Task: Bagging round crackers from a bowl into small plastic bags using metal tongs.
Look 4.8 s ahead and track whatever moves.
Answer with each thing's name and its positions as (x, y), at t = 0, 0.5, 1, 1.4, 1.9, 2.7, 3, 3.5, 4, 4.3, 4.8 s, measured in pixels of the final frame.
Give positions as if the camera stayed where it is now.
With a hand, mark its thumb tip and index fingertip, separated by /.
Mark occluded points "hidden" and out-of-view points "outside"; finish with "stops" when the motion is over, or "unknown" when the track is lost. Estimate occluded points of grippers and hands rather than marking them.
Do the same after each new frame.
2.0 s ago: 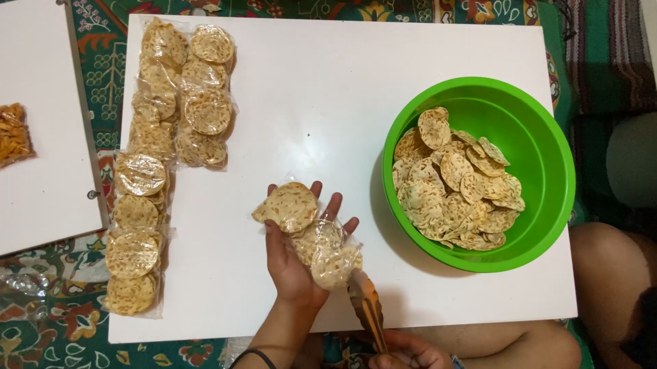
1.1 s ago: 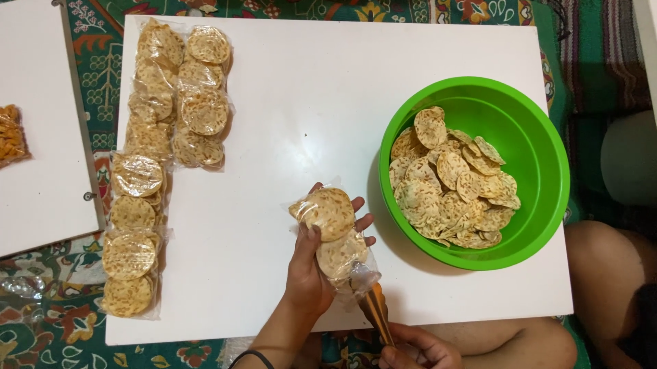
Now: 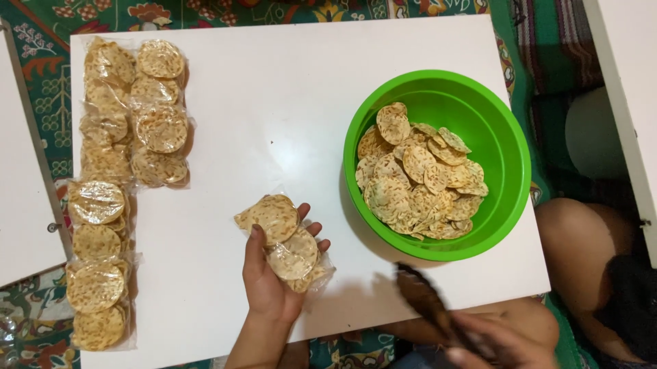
metal tongs: (443, 323) (487, 268) (495, 186) (548, 173) (529, 195) (535, 216) (535, 223) (499, 262) (414, 308) (404, 301) (396, 296)
round cracker: hidden hidden hidden hidden hidden hidden hidden (407, 220) (332, 278) (327, 256) (311, 257)
left hand: (254, 229)/(280, 201) (264, 229)/(288, 205) (265, 229)/(288, 205) (266, 229)/(289, 205) (269, 231)/(289, 207) (244, 230)/(283, 197) (245, 233)/(278, 198) (238, 230)/(271, 199) (238, 232)/(270, 198) (247, 237)/(255, 198) (246, 223)/(275, 195)
right hand: (454, 360)/(456, 326) (480, 296)/(497, 255) (493, 210)/(497, 161) (572, 194)/(561, 156) (548, 213)/(539, 181) (543, 244)/(555, 208) (547, 243)/(552, 214) (517, 290)/(522, 252) (433, 319)/(428, 305) (419, 303)/(416, 304) (416, 297)/(408, 297)

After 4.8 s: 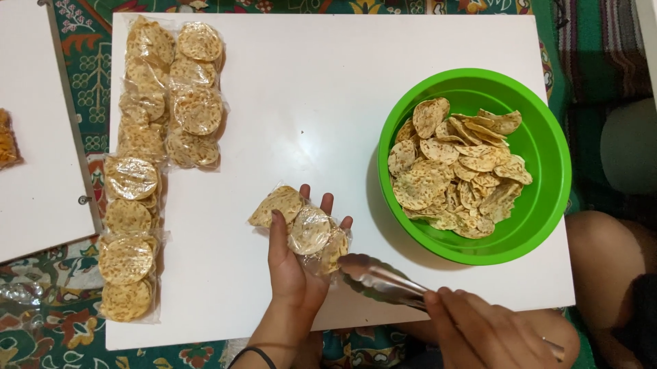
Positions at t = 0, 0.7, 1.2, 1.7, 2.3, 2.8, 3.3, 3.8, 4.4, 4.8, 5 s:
metal tongs: (419, 295) (408, 318) (397, 319) (396, 318) (408, 328) (393, 329) (392, 328) (421, 320) (434, 312) (426, 300) (434, 305)
plastic bag of crackers: (303, 225) (314, 233) (318, 231) (315, 229) (312, 227) (317, 228) (328, 232) (320, 226) (327, 229) stops
left hand: (273, 213)/(300, 188) (279, 225)/(308, 190) (301, 224)/(327, 198) (286, 222)/(317, 191) (271, 216)/(307, 191) (278, 220)/(315, 191) (294, 222)/(350, 208) (283, 214)/(318, 193) (303, 214)/(336, 203) (302, 214)/(339, 204) (291, 213)/(306, 191)
right hand: (439, 298)/(432, 298) (420, 346)/(410, 315) (404, 345)/(397, 314) (405, 347)/(401, 315) (429, 367)/(421, 332) (414, 363)/(402, 334) (405, 357)/(394, 327) (436, 343)/(442, 318) (456, 331)/(446, 309) (441, 322)/(439, 297) (457, 318)/(450, 300)

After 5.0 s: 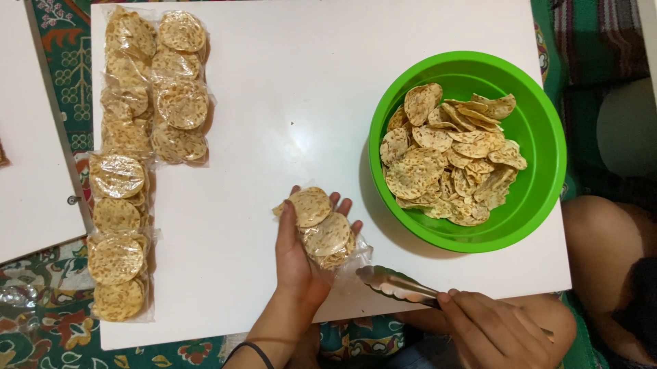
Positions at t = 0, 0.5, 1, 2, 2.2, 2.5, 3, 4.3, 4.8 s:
metal tongs: (431, 297) (435, 317) (398, 312) (518, 255) (509, 226) (505, 199) (535, 203) (422, 270) (505, 200)
left hand: (284, 205)/(300, 182) (268, 209)/(283, 182) (274, 217)/(284, 177) (265, 210)/(305, 184) (268, 210)/(307, 184) (277, 213)/(309, 186) (270, 211)/(304, 186) (339, 237)/(297, 178) (311, 223)/(289, 187)
right hand: (454, 310)/(447, 292) (444, 346)/(440, 309) (413, 342)/(405, 315) (523, 290)/(531, 253) (518, 249)/(524, 230) (515, 223)/(522, 197) (542, 232)/(561, 203) (429, 297)/(431, 278) (495, 218)/(518, 195)

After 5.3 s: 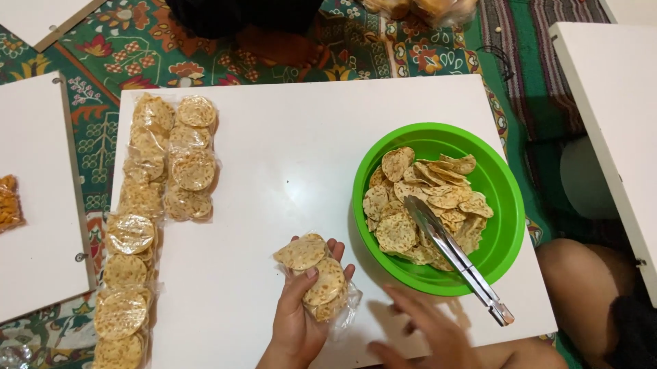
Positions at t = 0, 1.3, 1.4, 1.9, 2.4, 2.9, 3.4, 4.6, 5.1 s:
plastic bag of crackers: (316, 276) (336, 302) (334, 303) (345, 353) (348, 343) (357, 355) (331, 321) outside (355, 352)
left hand: (312, 275)/(299, 237) (325, 341)/(328, 330) (320, 343)/(320, 338) (326, 360)/(305, 365) (340, 350)/(331, 346) (364, 355)/(364, 346) (350, 361)/outside outside/(370, 364) outside/(371, 334)
right hand: (370, 356)/(386, 288) (338, 347)/(354, 347) outside/(350, 354) (343, 361)/(340, 341) outside/(338, 313) (343, 364)/(339, 304) (352, 360)/(348, 352) outside outside/(387, 326)

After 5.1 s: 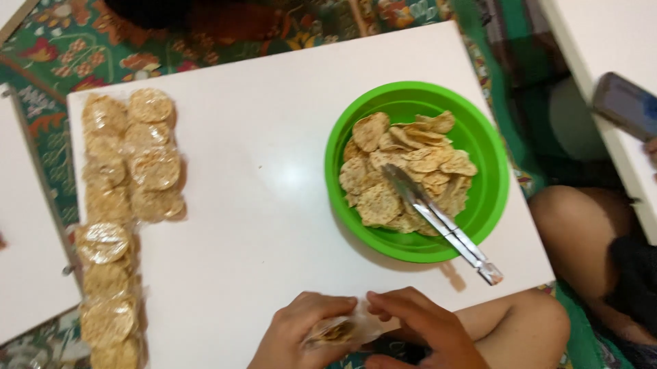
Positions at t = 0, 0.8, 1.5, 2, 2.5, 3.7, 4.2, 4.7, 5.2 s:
plastic bag of crackers: (337, 329) (337, 316) (333, 308) (329, 286) (329, 273) (244, 258) (169, 242) (161, 234) (161, 234)
left hand: (348, 351)/(353, 309) (348, 328)/(353, 288) (314, 298)/(316, 313) (314, 299)/(296, 318) (343, 316)/(348, 296) (228, 254)/(242, 250) (139, 214)/(133, 230) (239, 301)/(224, 294) (292, 337)/(282, 328)
right hand: (369, 368)/(367, 299) (367, 319)/(364, 308) (360, 301)/(356, 301) (354, 287)/(363, 312) (357, 274)/(362, 299) (342, 307)/(344, 280) (363, 323)/(363, 298) (366, 329)/(365, 303) (360, 344)/(357, 318)

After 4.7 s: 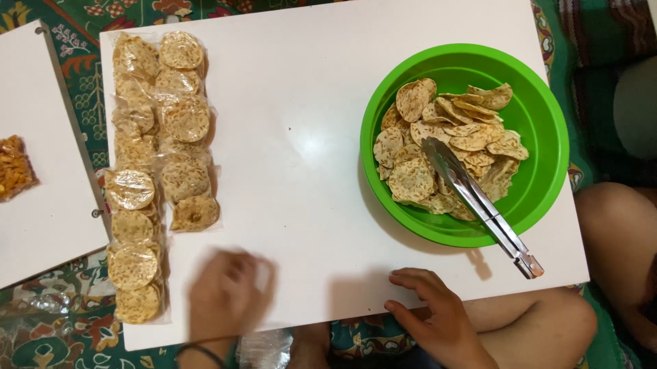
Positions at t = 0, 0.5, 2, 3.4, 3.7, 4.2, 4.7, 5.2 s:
empty clear plastic bag: hidden hidden hidden (354, 272) (293, 199) (332, 235) (318, 230) (323, 224)
left hand: (265, 266)/(251, 258) (310, 302)/(302, 292) (279, 355)/(262, 335) (308, 280)/(306, 242) (301, 250)/(286, 238) (355, 289)/(336, 272) (350, 290)/(348, 279) (339, 273)/(336, 269)
right hand: (390, 310)/(390, 284) (382, 323)/(381, 297) (388, 319)/(386, 294) (415, 264)/(405, 251) (361, 301)/(351, 268) (367, 264)/(361, 278) (350, 278)/(347, 277) (347, 283)/(349, 268)

